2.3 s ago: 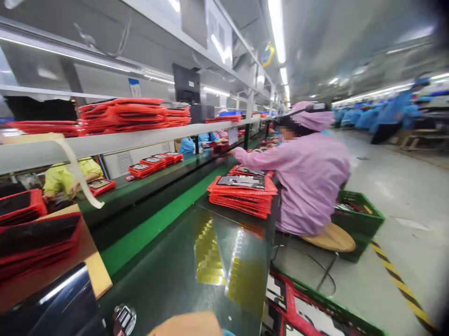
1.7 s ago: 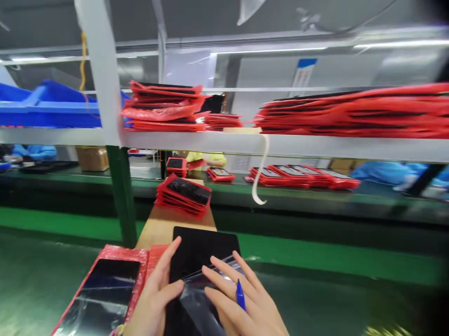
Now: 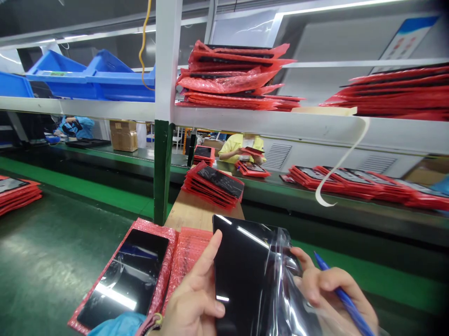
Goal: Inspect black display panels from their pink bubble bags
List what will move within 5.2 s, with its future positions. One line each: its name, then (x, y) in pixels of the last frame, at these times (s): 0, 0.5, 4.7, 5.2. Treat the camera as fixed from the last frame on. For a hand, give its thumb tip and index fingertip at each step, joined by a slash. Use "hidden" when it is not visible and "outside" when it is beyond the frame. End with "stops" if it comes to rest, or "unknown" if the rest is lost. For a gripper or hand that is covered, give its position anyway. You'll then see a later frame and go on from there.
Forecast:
black display panel: (254, 285) (247, 287) (138, 270) (158, 253)
pink bubble bag: (189, 257) (189, 257) (160, 276) hidden
left hand: (221, 319)/(220, 236) (211, 272)/(214, 229) (131, 248)/(128, 238) (176, 276)/(177, 261)
right hand: (306, 295)/(319, 292) (308, 279)/(321, 290) unknown

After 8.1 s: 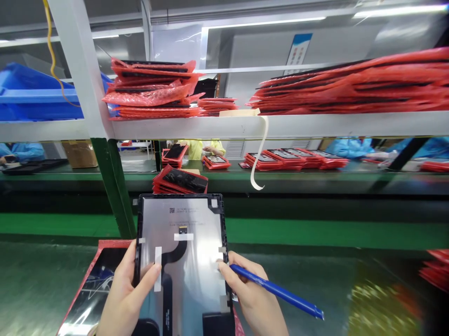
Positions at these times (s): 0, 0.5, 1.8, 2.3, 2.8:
black display panel: (182, 269) (184, 268) (203, 266) hidden hidden
blue pen: (277, 291) (276, 284) (277, 301) hidden hidden
left hand: (163, 257)/(153, 232) (162, 247)/(153, 221) (191, 315)/(214, 295) (163, 267)/(167, 278) (133, 248)/(134, 248)
right hand: (215, 258)/(239, 287) (225, 258)/(222, 254) (241, 282)/(233, 264) unknown

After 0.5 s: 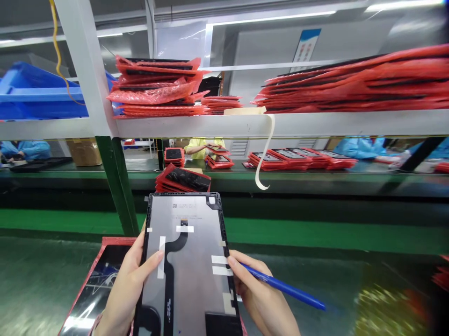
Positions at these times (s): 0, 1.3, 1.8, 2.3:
black display panel: (187, 267) (206, 265) hidden hidden
blue pen: (281, 286) (282, 302) hidden hidden
left hand: (165, 245)/(156, 219) (195, 313)/(218, 295) (166, 265)/(170, 276) (137, 246)/(137, 246)
right hand: (228, 258)/(225, 253) (245, 282)/(237, 264) unknown

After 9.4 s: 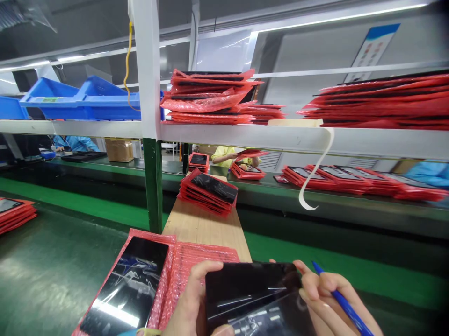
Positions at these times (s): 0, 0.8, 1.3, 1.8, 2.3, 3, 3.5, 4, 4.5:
black display panel: (256, 303) (252, 301) (243, 298) (238, 298) (237, 298) (233, 300) (208, 306) (187, 302) (136, 286)
blue pen: (342, 301) (364, 318) (366, 326) (355, 319) (333, 302) (295, 281) (247, 273) (282, 300) (287, 333)
pink bubble bag: (188, 271) (188, 271) (188, 271) (188, 271) (188, 271) (188, 271) (188, 271) (236, 315) (170, 294)
left hand: (234, 333)/(225, 267) (213, 266)/(208, 241) (202, 248)/(209, 237) (201, 245)/(208, 236) (198, 243)/(206, 233) (191, 243)/(193, 231) (180, 286)/(170, 291) (169, 269)/(169, 256) (132, 264)/(132, 253)
right hand: (302, 287)/(320, 292) (306, 279)/(318, 275) (296, 279)/(312, 278) (286, 275)/(299, 275) (284, 253)/(275, 252) (257, 255)/(266, 253) (227, 257)/(231, 258) (262, 279)/(260, 270) (282, 329)/(263, 305)

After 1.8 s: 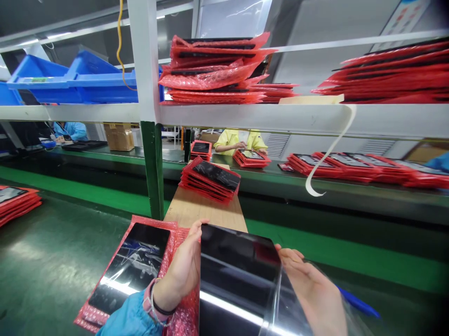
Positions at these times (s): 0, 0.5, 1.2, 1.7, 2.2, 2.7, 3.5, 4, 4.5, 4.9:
black display panel: (239, 283) (237, 282) (233, 283) (207, 287) (186, 285) (138, 269) (143, 257) stops
black display panel: hidden hidden hidden hidden (208, 286) (208, 286) (208, 286) (208, 284) (214, 279) (219, 262)
blue pen: (354, 300) (332, 284) (295, 264) (247, 256) (281, 281) (283, 310) (275, 323) (270, 321) outside (350, 329)
pink bubble bag: (185, 313) (185, 313) (185, 313) (185, 313) (233, 296) (169, 276) hidden hidden hidden hidden
left hand: (201, 231)/(209, 222) (199, 229)/(207, 219) (191, 229)/(193, 217) (181, 268)/(171, 273) (169, 253)/(170, 241) (134, 248)/(135, 238) (179, 267)/(180, 259) (186, 263)/(184, 251) (202, 267)/(202, 239) (206, 232)/(194, 206)
right hand: (287, 259)/(299, 259) (286, 238)/(276, 237) (258, 240)/(267, 238) (227, 242)/(231, 242) (261, 262)/(260, 254) (278, 306)/(261, 285) (226, 296)/(249, 324) (228, 298)/(252, 324) (287, 274)/(260, 277) (277, 277)/(256, 260)

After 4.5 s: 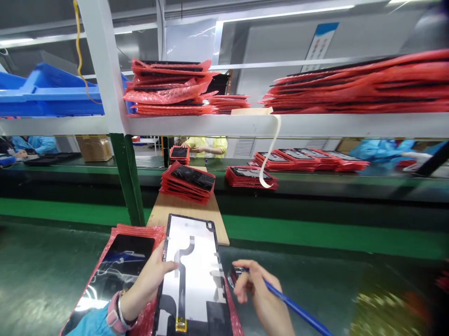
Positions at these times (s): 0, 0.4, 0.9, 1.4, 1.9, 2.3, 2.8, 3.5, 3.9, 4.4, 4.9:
black display panel: (192, 278) (193, 260) (193, 257) (193, 258) (195, 259) (199, 260) (202, 260) (199, 257) (199, 258) (195, 239) (222, 259)
blue pen: (288, 301) (285, 291) (288, 292) (297, 294) (297, 294) (294, 295) (317, 290) (293, 292) (279, 287) (282, 283) (303, 300)
left hand: (179, 268)/(179, 241) (177, 234)/(168, 211) (178, 238)/(167, 212) (179, 236)/(167, 211) (181, 238)/(170, 213) (184, 244)/(175, 220) (184, 239)/(178, 219) (182, 234)/(176, 217) (180, 235)/(174, 215) (186, 246)/(187, 238) (217, 313)/(239, 311)
right hand: (247, 258)/(230, 266) (235, 262)/(222, 251) (233, 259)/(224, 256) (237, 260)/(233, 259) (236, 256)/(236, 262) (231, 253)/(252, 281) (252, 252)/(247, 274) (243, 274)/(238, 251) (231, 257)/(224, 243) (255, 258)/(232, 239) (261, 277)/(251, 268)

